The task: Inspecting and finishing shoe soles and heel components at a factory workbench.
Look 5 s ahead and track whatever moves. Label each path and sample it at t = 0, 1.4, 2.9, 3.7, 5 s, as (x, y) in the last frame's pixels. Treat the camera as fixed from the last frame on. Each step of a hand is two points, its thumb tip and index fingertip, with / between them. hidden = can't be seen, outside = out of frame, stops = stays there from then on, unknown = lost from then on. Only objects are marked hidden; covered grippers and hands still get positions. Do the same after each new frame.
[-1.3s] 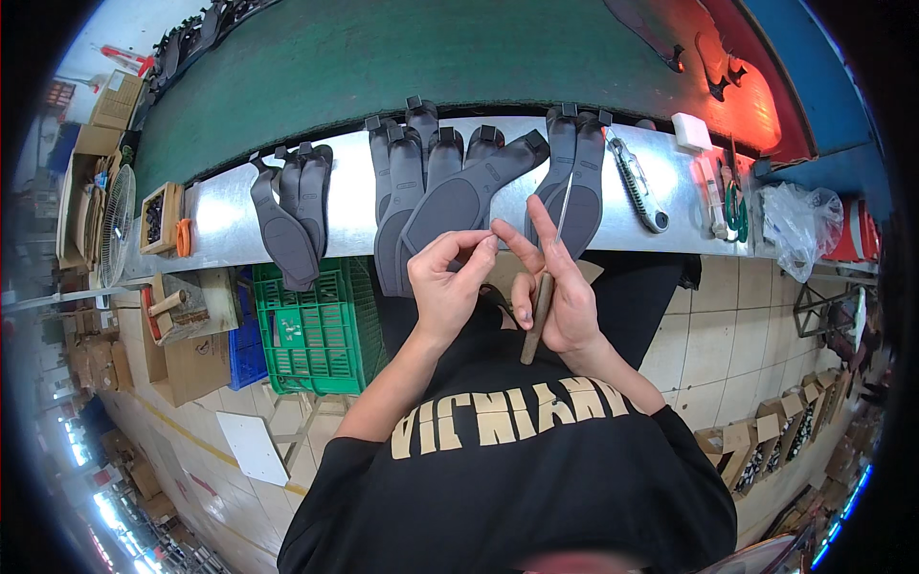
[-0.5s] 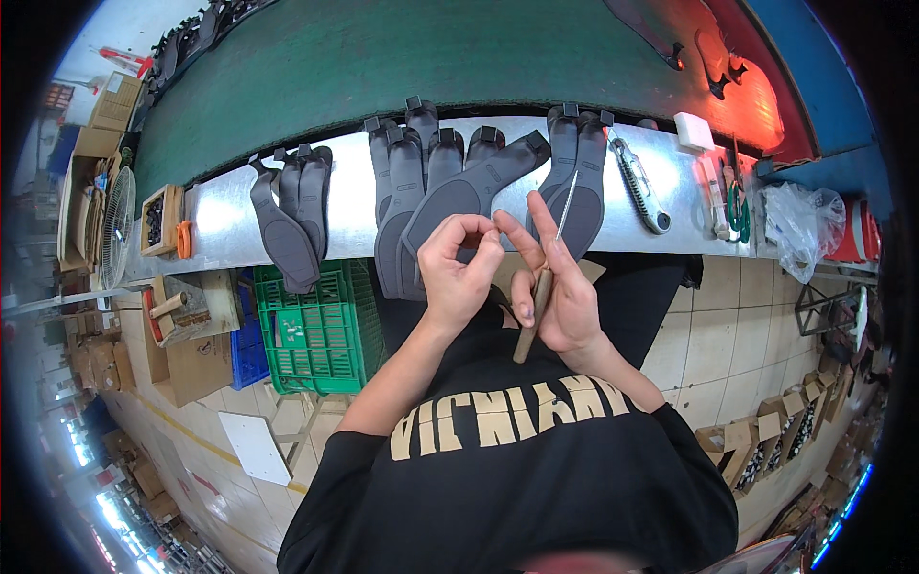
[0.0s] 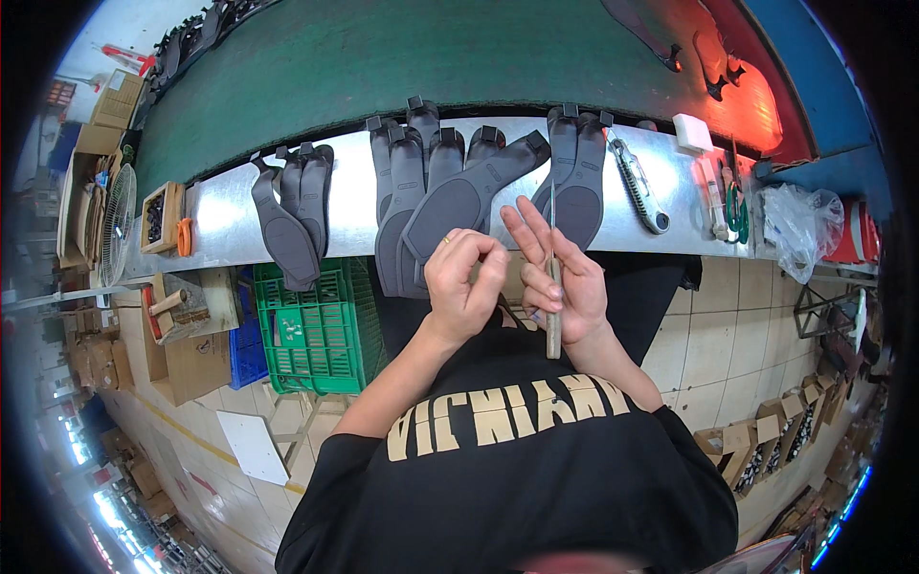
left hand: (502, 253)/(497, 255) (497, 240)/(495, 231) (499, 244)/(493, 239) (492, 250)/(486, 247) (488, 230)/(488, 220)
right hand: (562, 229)/(523, 201) (560, 232)/(530, 198) (539, 258)/(532, 206) (573, 229)/(540, 198) (564, 235)/(525, 212)

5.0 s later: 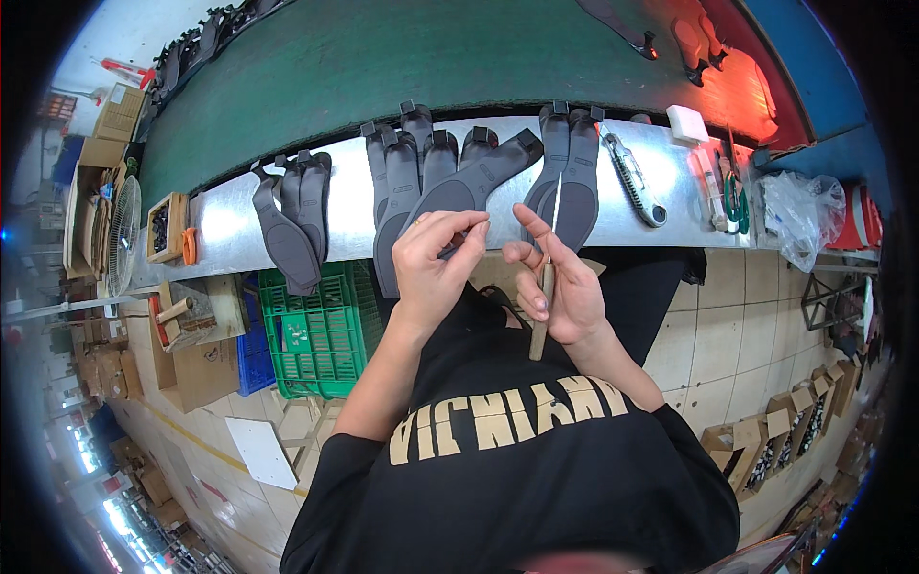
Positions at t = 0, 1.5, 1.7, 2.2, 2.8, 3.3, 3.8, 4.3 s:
thin metal file with wooden handle: (549, 265) (595, 237) (684, 159) (685, 172) stops
black high-heeled shoe sole: (467, 188) (467, 188) (467, 188) (467, 191) (490, 224) (466, 290) (477, 322) (489, 355)
left hand: (480, 228)/(479, 219) (450, 258)/(445, 265) (414, 229)/(406, 242) (456, 214)/(433, 179) (460, 260)/(454, 231) (484, 304)/(471, 227) (490, 329)/(504, 299) (495, 389)/(504, 322)
right hand: (556, 231)/(517, 209) (604, 195)/(575, 172) (674, 162)/(675, 140) (655, 162)/(661, 152) (521, 185)/(510, 181) (476, 272)/(473, 304) (534, 252)/(532, 216) (662, 160)/(675, 146)

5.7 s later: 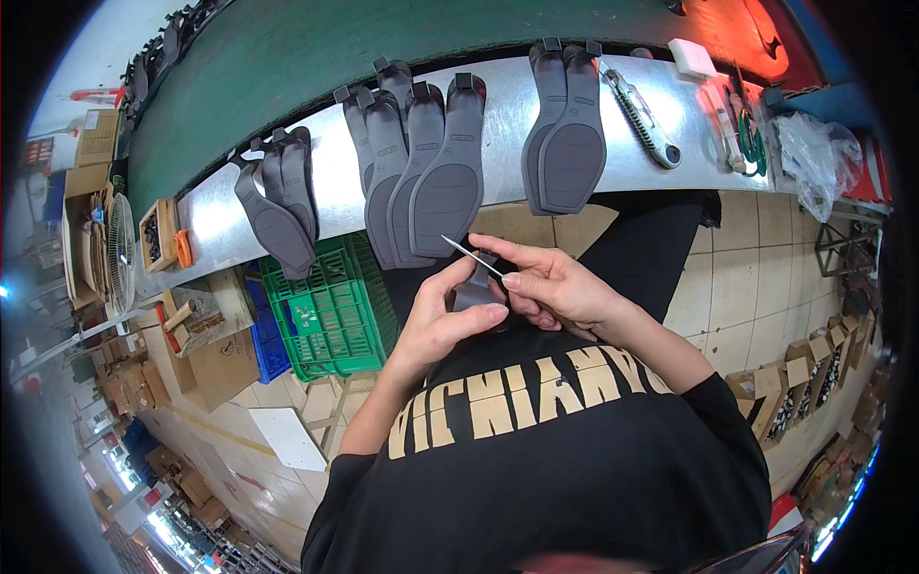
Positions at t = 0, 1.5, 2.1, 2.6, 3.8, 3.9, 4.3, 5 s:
thin metal file with wooden handle: (505, 278) (528, 281) (537, 289) (532, 284) (497, 285) (493, 275) (510, 262) (660, 86)
black high-heeled shoe sole: (475, 297) (498, 304) (500, 316) (494, 309) (452, 274) (448, 271) (456, 272) (427, 251)
left hand: (501, 310)/(499, 284) (526, 325)/(508, 289) (524, 340)/(511, 297) (519, 341)/(504, 301) (455, 302)/(477, 277) (449, 294)/(475, 272) (455, 302)/(479, 275) (471, 265)/(429, 191)
right hand: (508, 283)/(477, 242) (528, 286)/(498, 242) (541, 291)/(501, 252) (534, 290)/(500, 250) (502, 284)/(473, 232) (495, 282)/(469, 226) (508, 267)/(477, 229) (636, 92)/(642, 70)

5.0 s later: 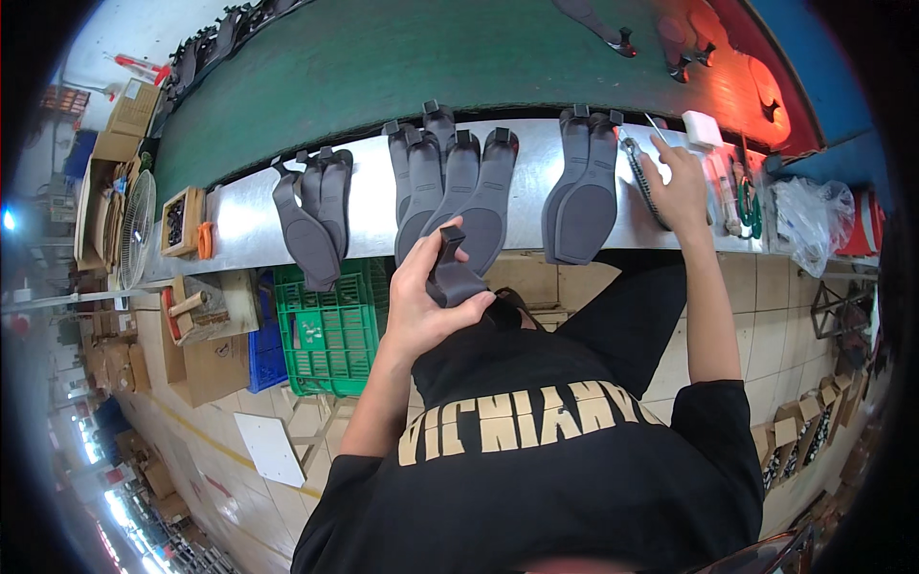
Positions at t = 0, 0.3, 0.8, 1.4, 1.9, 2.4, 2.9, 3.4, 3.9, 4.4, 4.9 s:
black high-heeled shoe sole: (455, 280) (452, 288) (477, 338) (481, 348) (479, 347) (473, 358) (471, 360) (469, 362) (470, 361) (475, 354) (477, 354)
silver and black utility knife: (645, 182) (653, 171) (536, 331) (535, 334) (536, 333) (534, 340) (535, 341) (535, 343) (537, 343) (528, 344) (526, 346)
left hand: (490, 299)/(462, 228) (477, 303)/(454, 245) (500, 356)/(490, 332) (508, 368)/(493, 336) (502, 368)/(493, 338) (497, 378)/(488, 350) (493, 380)/(488, 352) (487, 380)/(487, 355) (486, 379)/(487, 357) (489, 369)/(490, 354) (494, 361)/(494, 354)
right hand: (651, 161)/(658, 141) (649, 174)/(662, 149) (529, 354)/(502, 298) (517, 350)/(499, 309) (517, 347)/(501, 312) (516, 357)/(494, 323) stops

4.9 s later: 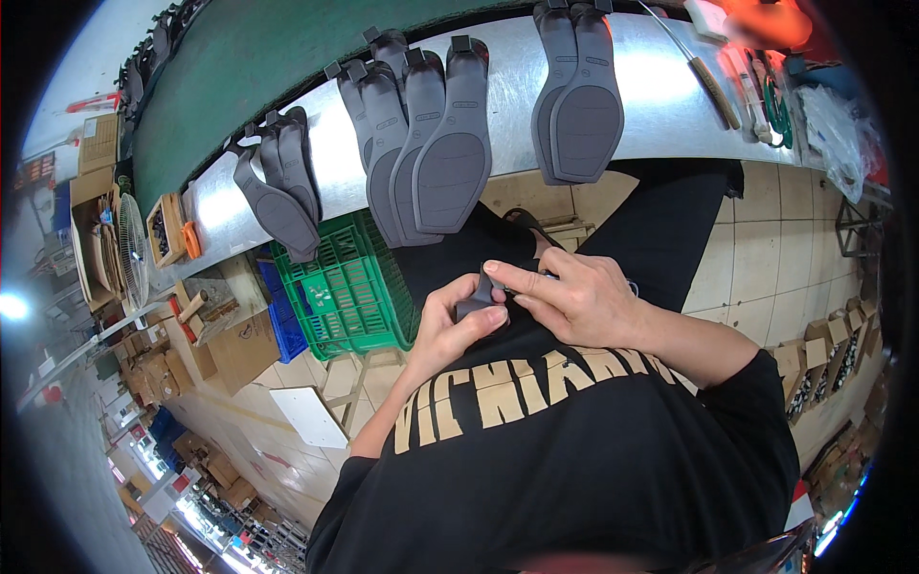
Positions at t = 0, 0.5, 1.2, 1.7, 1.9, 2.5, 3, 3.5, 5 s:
black high-heeled shoe sole: (478, 304) (486, 315) (468, 272) (439, 217) (473, 227) (463, 223) (465, 248) (465, 251) (458, 257)
silver and black utility knife: (528, 297) (562, 268) (700, 61) (678, 72) stops
left hand: (498, 311)/(498, 300) (512, 324)/(504, 315) (494, 297)/(483, 247) (470, 227)/(429, 153) (499, 239)/(445, 151) (487, 227)/(449, 161) (439, 189)/(449, 151) (445, 192)/(450, 153) (438, 204)/(445, 179)
right hand: (530, 301)/(493, 269) (554, 273)/(530, 229) (673, 55)/(688, 16) (623, 61)/(619, 46) (498, 172)/(485, 166) (493, 203)/(471, 188) (480, 286)/(478, 276) (479, 289)/(491, 287) (476, 303)/(489, 295)

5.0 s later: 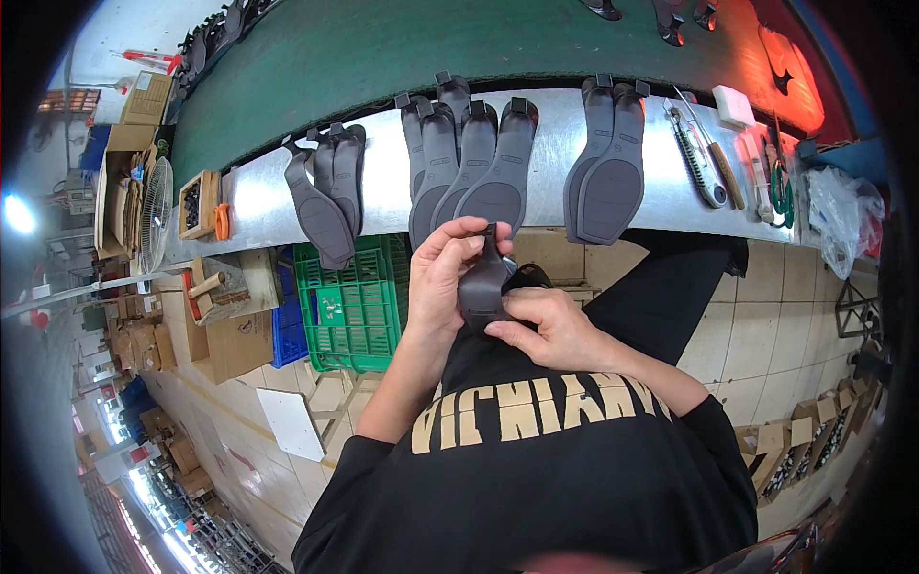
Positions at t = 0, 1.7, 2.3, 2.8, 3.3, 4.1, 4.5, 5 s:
thin metal file with wooden handle: (712, 145) (712, 145) (735, 130) (539, 320) (550, 322) (550, 328) (547, 323) (557, 285)
black high-heeled shoe sole: (484, 290) (524, 275) (477, 292) (495, 331) (501, 334) (501, 337) (502, 336) (501, 327)
left hand: (475, 240)/(484, 221) (553, 294)/(517, 194) (520, 310)/(492, 242) (522, 349)/(517, 299) (529, 358)/(524, 301) (529, 360)/(529, 307) (533, 354)/(523, 330) (531, 339)/(524, 324)
right hand: (493, 333)/(504, 328) (537, 230)/(518, 215) (733, 146)/(726, 122) (540, 326)/(509, 287) (549, 328)/(520, 292) (549, 336)/(520, 295) (546, 333)/(518, 297) (532, 297)/(518, 287)

